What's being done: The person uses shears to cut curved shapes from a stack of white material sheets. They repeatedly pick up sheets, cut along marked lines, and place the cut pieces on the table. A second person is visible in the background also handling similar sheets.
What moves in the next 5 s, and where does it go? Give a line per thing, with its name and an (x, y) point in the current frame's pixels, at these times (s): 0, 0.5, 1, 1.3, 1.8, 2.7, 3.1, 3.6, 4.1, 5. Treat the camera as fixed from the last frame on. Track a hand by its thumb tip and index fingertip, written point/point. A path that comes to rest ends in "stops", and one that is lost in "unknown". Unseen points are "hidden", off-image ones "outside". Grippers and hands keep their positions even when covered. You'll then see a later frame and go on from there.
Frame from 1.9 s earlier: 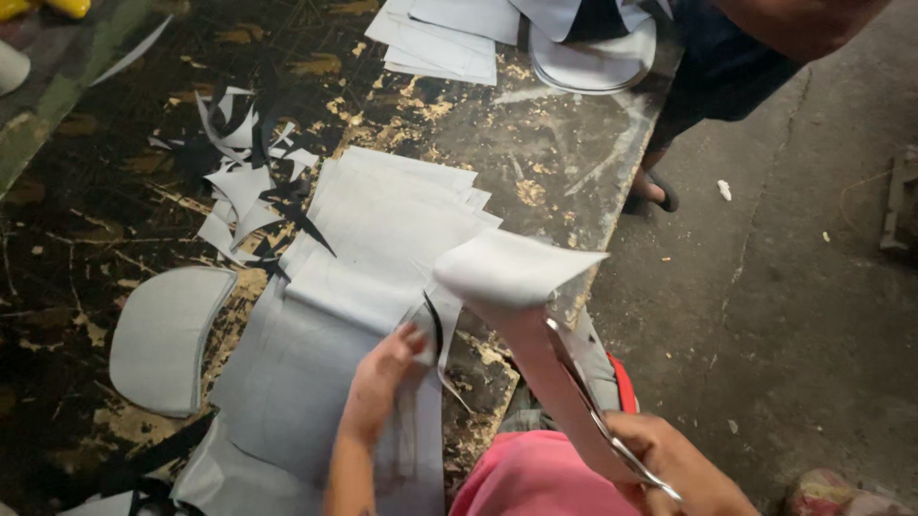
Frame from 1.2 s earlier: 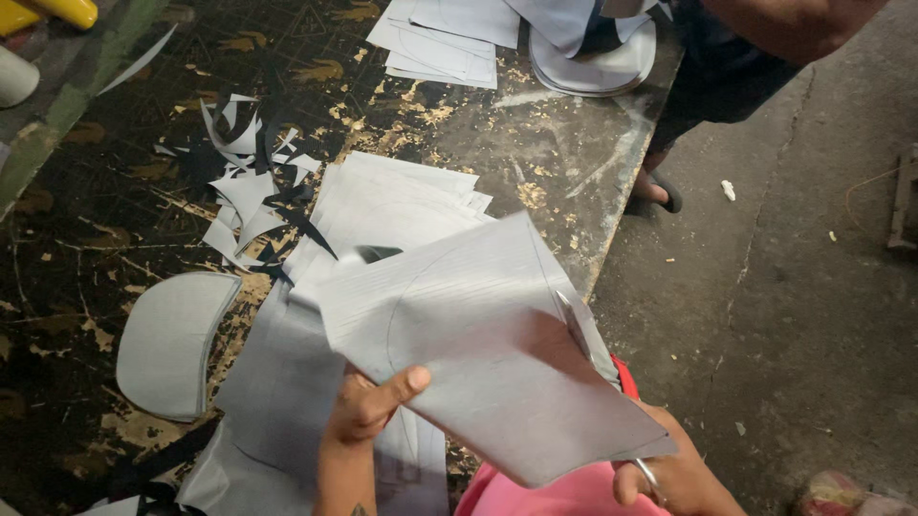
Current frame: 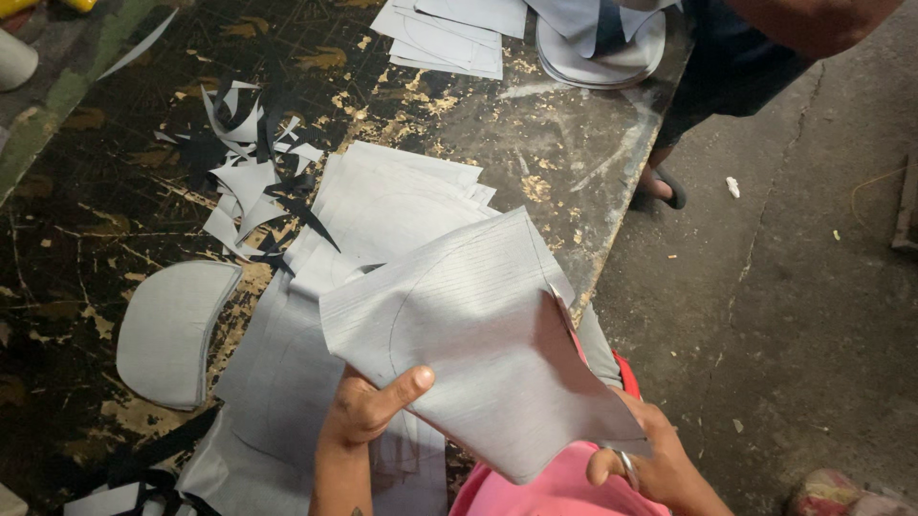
metal shears: (578, 348) (574, 344) (575, 350) (576, 354) (579, 345) (577, 311) (572, 320) (551, 295) (540, 294) (525, 379)
white sheet with curved marking: (473, 338) (472, 346) (491, 382) (499, 397) (508, 395) (512, 395) (499, 396) (435, 396) (451, 333) (404, 247)
left hand: (423, 375)/(411, 321) (431, 384)/(423, 335) (412, 385)/(420, 348) (441, 416)/(436, 369) (456, 426)/(435, 377) (466, 434)/(444, 396) (447, 434)/(433, 380) (406, 381)/(403, 325) (535, 466)/(540, 423) (448, 292)/(446, 285)
right hand: (580, 465)/(581, 400) (589, 464)/(574, 403) (579, 456)/(563, 402) (586, 425)/(569, 395) (580, 421)/(569, 394) (580, 403)/(571, 377) (569, 394)/(562, 373) (534, 374)/(527, 354) (491, 362)/(494, 336) (544, 485)/(510, 421)

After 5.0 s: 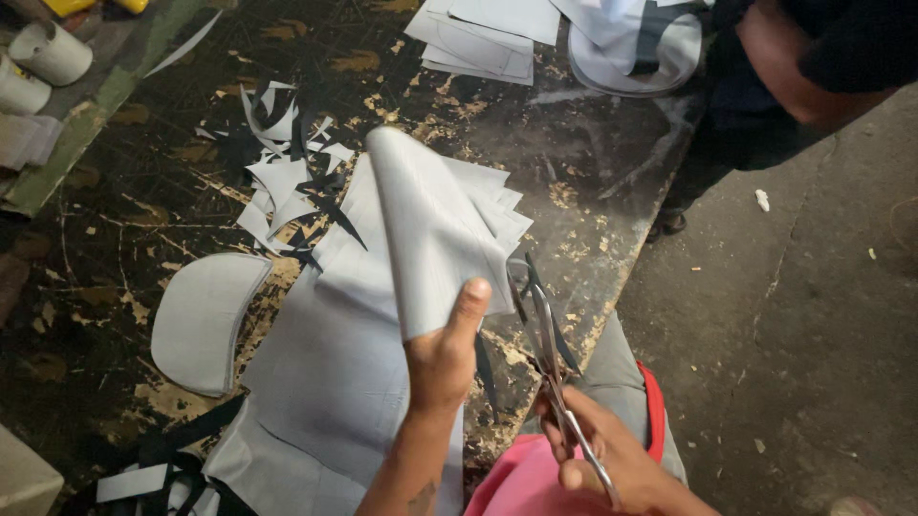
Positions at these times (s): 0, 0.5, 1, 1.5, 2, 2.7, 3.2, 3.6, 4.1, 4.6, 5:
metal shears: (551, 376) (551, 367) (553, 363) (551, 366) (558, 365) (558, 363) (564, 357) (566, 355) (565, 356) (563, 358) (576, 354)
white sheet with curved marking: (438, 241) (463, 255) (463, 254) (464, 253) (488, 270) (493, 267) (503, 273) (518, 282) (512, 285) (498, 284) (481, 308)
left hand: (479, 286)/(476, 279) (509, 301)/(506, 296) (510, 298)/(505, 284) (511, 300)/(507, 285) (534, 341)/(527, 319) (525, 342)/(518, 319) (532, 359)/(527, 339) (536, 366)/(527, 337) (524, 370)/(515, 342) (472, 347)/(480, 316) (507, 370)/(500, 327)
right hand: (568, 480)/(533, 416) (552, 460)/(542, 398) (550, 452)/(545, 400) (539, 455)/(547, 405) (565, 467)/(539, 390) (551, 456)/(545, 400) (572, 454)/(548, 392) (561, 451)/(553, 391) (560, 453)/(552, 394) (547, 448)/(552, 397) (573, 454)/(555, 381)

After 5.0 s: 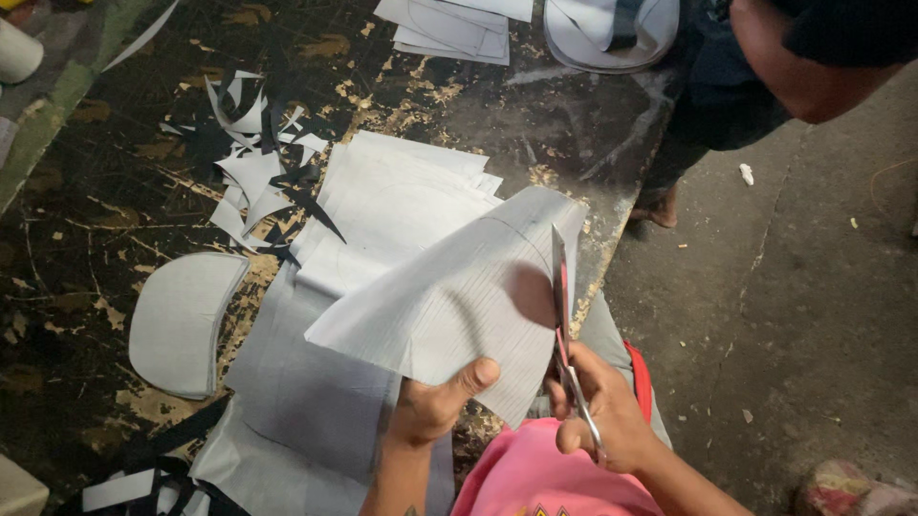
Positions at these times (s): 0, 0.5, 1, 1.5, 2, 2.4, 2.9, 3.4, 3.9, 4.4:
metal shears: (562, 341) (553, 340) (550, 348) (550, 349) (549, 341) (545, 353) (546, 359) (557, 354) (550, 351) (545, 361)
white sheet with curved marking: (462, 301) (443, 301) (423, 298) (414, 300) (418, 297) (409, 304) (403, 292) (437, 301) (428, 303) (419, 309)
left hand: (490, 364)/(483, 319) (455, 363)/(446, 314) (425, 362)/(415, 313) (413, 342)/(406, 294) (415, 354)/(411, 314) (395, 358)/(390, 320) (371, 335)/(362, 292) (423, 357)/(419, 321) (405, 355)/(393, 311) (393, 363)/(383, 308)
right hand: (561, 444)/(542, 369) (546, 441)/(540, 378) (535, 440)/(541, 383) (546, 451)/(544, 382) (550, 449)/(541, 375) (538, 456)/(541, 388) (543, 452)/(550, 395) (564, 463)/(541, 370) (545, 453)/(546, 390) (543, 458)/(544, 397)

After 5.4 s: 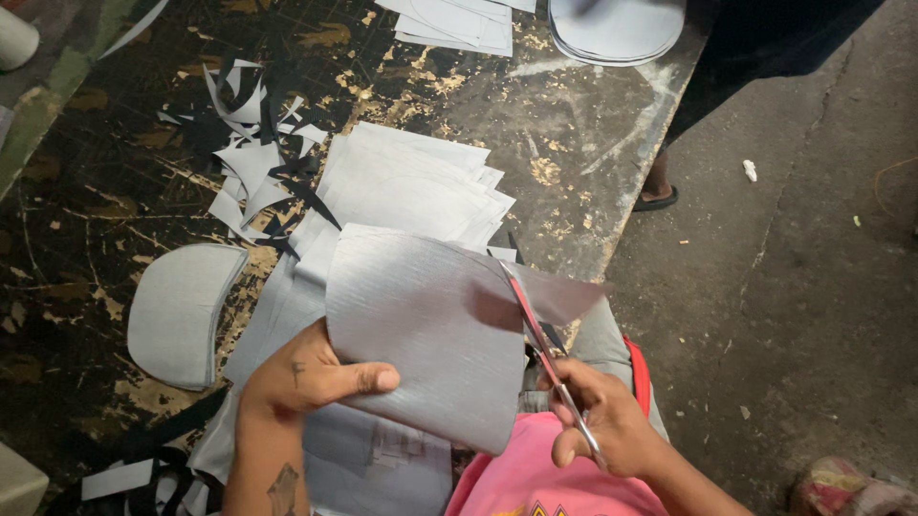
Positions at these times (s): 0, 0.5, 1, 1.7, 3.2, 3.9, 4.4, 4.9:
white sheet with curved marking: (427, 333) (414, 329) (411, 267) (444, 336) (450, 353) (452, 360) (436, 359) (430, 366)
left hand: (390, 374)/(394, 312) (370, 378)/(374, 308) (379, 288)/(377, 278) (410, 305)/(423, 284) (441, 328)/(441, 272) (442, 323)/(441, 266) (437, 325)/(441, 259) (437, 333)/(446, 255)

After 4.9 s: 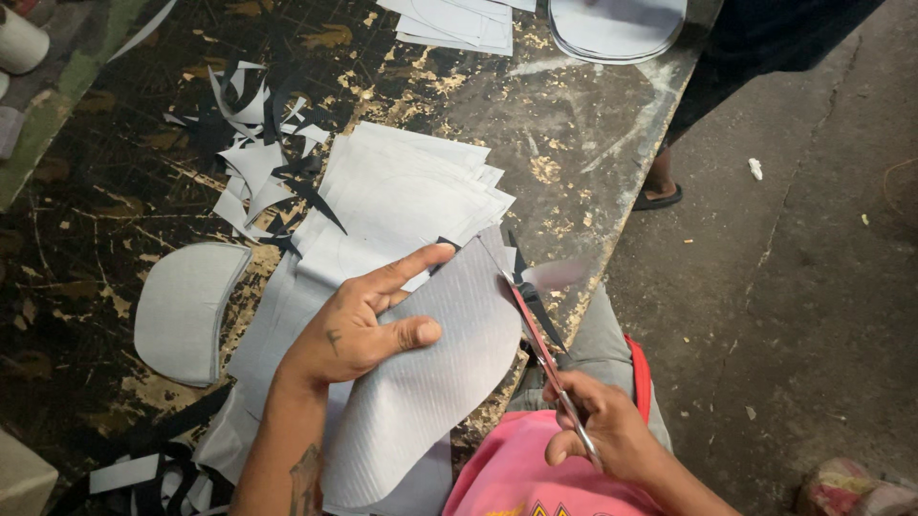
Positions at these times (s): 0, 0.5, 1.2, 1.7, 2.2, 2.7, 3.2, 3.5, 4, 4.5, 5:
metal shears: (546, 358) (554, 354) (555, 357) (551, 364) (572, 354) (591, 326) (592, 322) (589, 312) (585, 307) (581, 301) (579, 316)
white sheet with curved marking: (430, 365) (450, 393) (451, 396) (442, 400) (371, 298) (382, 300) (392, 310) (372, 312) (224, 243) (126, 240) (196, 298)
left hand: (435, 332)/(446, 255) (465, 358)/(484, 288) (473, 362)/(493, 297) (467, 362)/(490, 298) (348, 332)/(334, 313) (336, 292)/(288, 284) (342, 297)/(324, 280) (325, 299)/(326, 297) (195, 216)/(205, 202) (128, 302)/(71, 271) (192, 355)/(154, 331)
right hand: (541, 457)/(549, 401) (563, 459)/(546, 387) (561, 459)/(544, 393) (541, 448)/(548, 399) (555, 419)/(561, 389) (578, 379)/(587, 360) (582, 374)/(578, 358) (579, 363)/(576, 348) unknown

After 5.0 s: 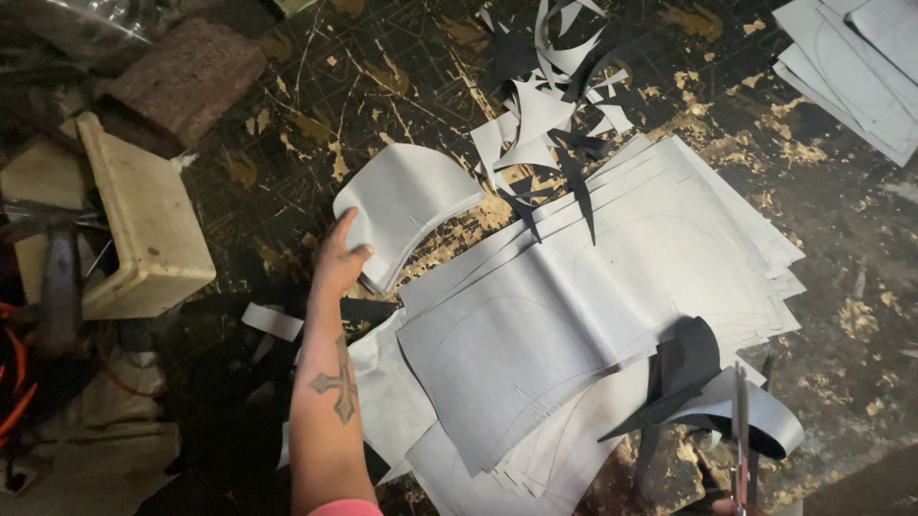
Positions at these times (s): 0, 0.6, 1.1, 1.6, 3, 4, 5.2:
metal shears: (743, 459) (727, 457) (749, 496) outside outside outside outside
white sheet with curved marking: (402, 204) (404, 202) (415, 218) stops
large curved white-and-black offcut: (703, 387) (703, 387) (703, 387) (723, 412) (643, 355) (872, 471) (888, 483)
left hand: (368, 250)/(351, 209) (373, 254)/(350, 214) (481, 300)/(476, 271) (702, 371)/(714, 359) (620, 397)/(604, 371) outside/(864, 416) outside/(877, 414)
right hand: (694, 490)/(705, 476) (690, 494)/(704, 481) outside outside outside outside outside

